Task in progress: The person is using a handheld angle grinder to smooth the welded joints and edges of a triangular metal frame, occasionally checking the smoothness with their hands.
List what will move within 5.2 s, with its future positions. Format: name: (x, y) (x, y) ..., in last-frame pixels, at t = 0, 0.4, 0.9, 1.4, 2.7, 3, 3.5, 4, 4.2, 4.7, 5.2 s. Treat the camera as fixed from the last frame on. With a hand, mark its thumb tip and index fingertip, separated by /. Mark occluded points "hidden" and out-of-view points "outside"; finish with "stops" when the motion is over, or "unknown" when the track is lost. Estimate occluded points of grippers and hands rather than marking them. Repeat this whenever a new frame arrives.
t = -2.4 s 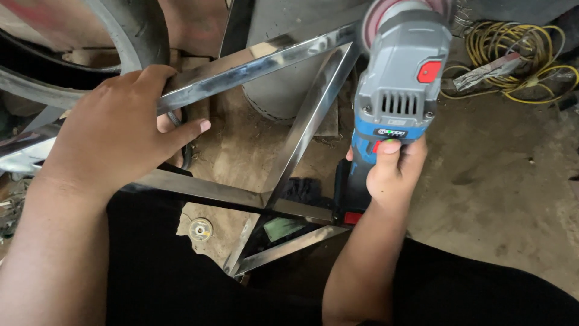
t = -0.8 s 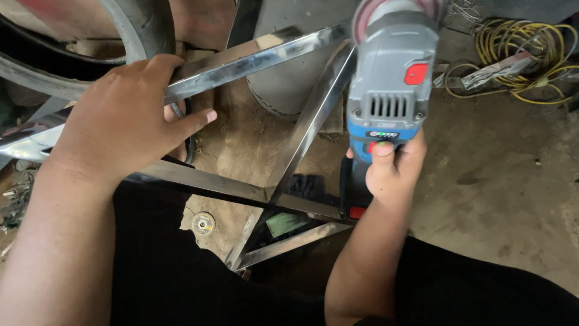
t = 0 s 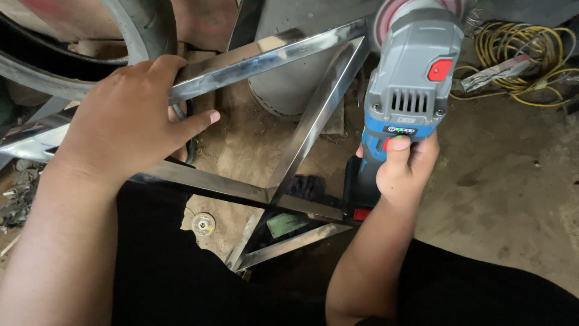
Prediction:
blue and gray angle grinder: (403, 118) (386, 123) (389, 128) (400, 117) (400, 115) (394, 117) (372, 128) (413, 117) (405, 112) (381, 121) (363, 128)
right hand: (398, 137)/(398, 109) (381, 141)/(386, 110) (384, 146)/(389, 118) (394, 133)/(396, 108) (397, 134)/(395, 106) (388, 137)/(390, 108) (374, 150)/(371, 120) (412, 136)/(405, 104) (403, 132)/(400, 106) (378, 144)/(379, 114) (357, 146)/(365, 114)

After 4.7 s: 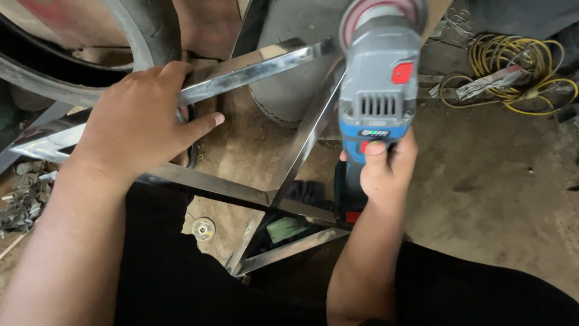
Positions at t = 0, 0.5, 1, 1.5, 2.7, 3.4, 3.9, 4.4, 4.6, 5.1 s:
blue and gray angle grinder: (375, 124) (359, 130) (378, 124) (356, 130) (413, 115) (406, 129) (398, 133) (474, 185) (532, 248) outside
triangular steel tube frame: (271, 202) (271, 202) (270, 204) (271, 203) (270, 203) (270, 203) (259, 208) (245, 222) (238, 222) (239, 221)
left hand: (210, 118)/(179, 75) (208, 117)/(178, 78) (209, 116)/(179, 72) (210, 115)/(178, 80) (212, 118)/(182, 80) (211, 117)/(183, 74) (206, 112)/(160, 59) (184, 115)/(163, 80) (174, 114)/(151, 73) (164, 121)/(116, 41)
right hand: (373, 146)/(374, 118) (353, 147)/(361, 118) (372, 141)/(376, 118) (354, 147)/(358, 121) (415, 133)/(407, 110) (405, 151)/(400, 117) (406, 158)/(388, 125) (538, 241)/(473, 139) (515, 262)/(510, 201) outside

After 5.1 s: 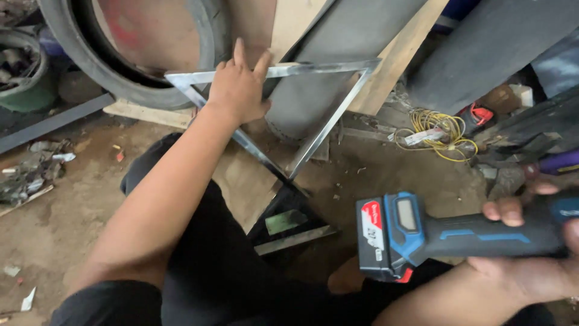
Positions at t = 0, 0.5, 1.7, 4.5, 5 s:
blue and gray angle grinder: (529, 228) (506, 251) (391, 177) (387, 208) (374, 189)
triangular steel tube frame: (289, 179) (295, 179) (305, 165) (306, 169) (305, 171)
left hand: (265, 102)/(264, 52) (260, 96)/(260, 60) (242, 78)/(251, 83) (252, 92)/(241, 89) (239, 93)/(240, 83)
right hand: (575, 234)/(568, 181) (553, 269)/(549, 188) (396, 182)/(360, 178) (362, 218)/(357, 236) (374, 223)/(348, 182)

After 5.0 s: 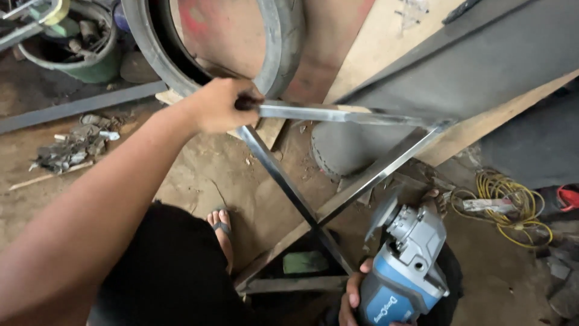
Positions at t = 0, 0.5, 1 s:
blue and gray angle grinder: (400, 281) (421, 312) outside
left hand: (250, 118)/(255, 104) (255, 99)/(252, 84) (256, 108)/(254, 84)
right hand: outside/(367, 263) outside/(393, 277) outside/(406, 289)

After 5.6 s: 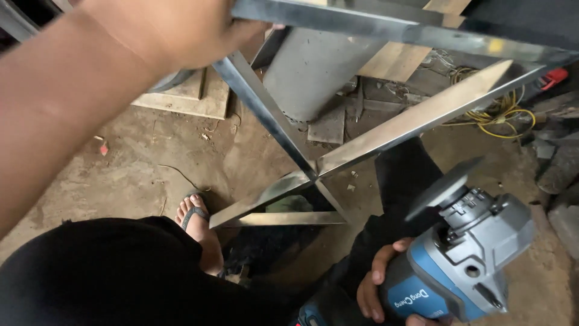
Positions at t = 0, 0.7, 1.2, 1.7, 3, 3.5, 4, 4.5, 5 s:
blue and gray angle grinder: (434, 276) (444, 282) (451, 288) (441, 284) (408, 236) (379, 234) (367, 234) stops
triangular steel tube frame: (314, 176) (302, 118) (304, 111) (307, 102) stops
green polishing compound bar: (289, 205) (289, 205) (289, 205) (289, 205) (309, 180) (287, 162) (302, 170) (307, 181) (307, 181)
left hand: (220, 22)/(206, 14) (232, 14)/(214, 9) unknown
right hand: (435, 315)/(400, 238) (417, 319)/(409, 237) (445, 311)/(418, 240) (474, 289)/(407, 252) (390, 273)/(383, 221) (365, 268)/(358, 222) (352, 267)/(345, 237) (346, 265)/(338, 245) (346, 266)/(342, 238)

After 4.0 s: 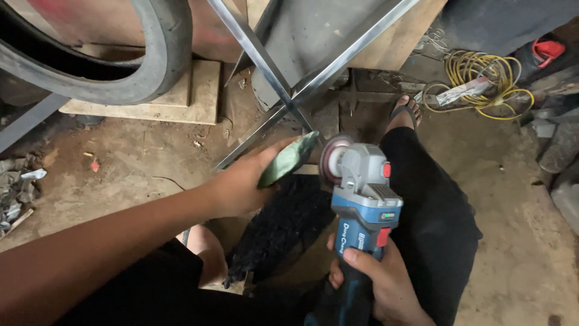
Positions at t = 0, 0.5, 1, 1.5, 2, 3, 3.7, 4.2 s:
blue and gray angle grinder: (362, 222) (359, 222) (359, 224) (359, 224) (358, 222) (367, 219) (366, 209) (431, 241)
green polishing compound bar: (289, 159) (293, 170) (293, 170) (296, 170) (296, 166) (276, 229) stops
left hand: (271, 192)/(292, 140) (271, 200)/(302, 147) (269, 201)/(302, 144) (270, 201)/(305, 145) (272, 201)/(303, 143) (266, 229)/(267, 228) (299, 251)/(297, 245) unknown
right hand: (350, 256)/(341, 228) (343, 254)/(335, 237) (344, 254)/(338, 229) (344, 254)/(339, 231) (343, 257)/(335, 237) (349, 249)/(344, 227) (353, 242)/(342, 219) (425, 291)/(390, 217)

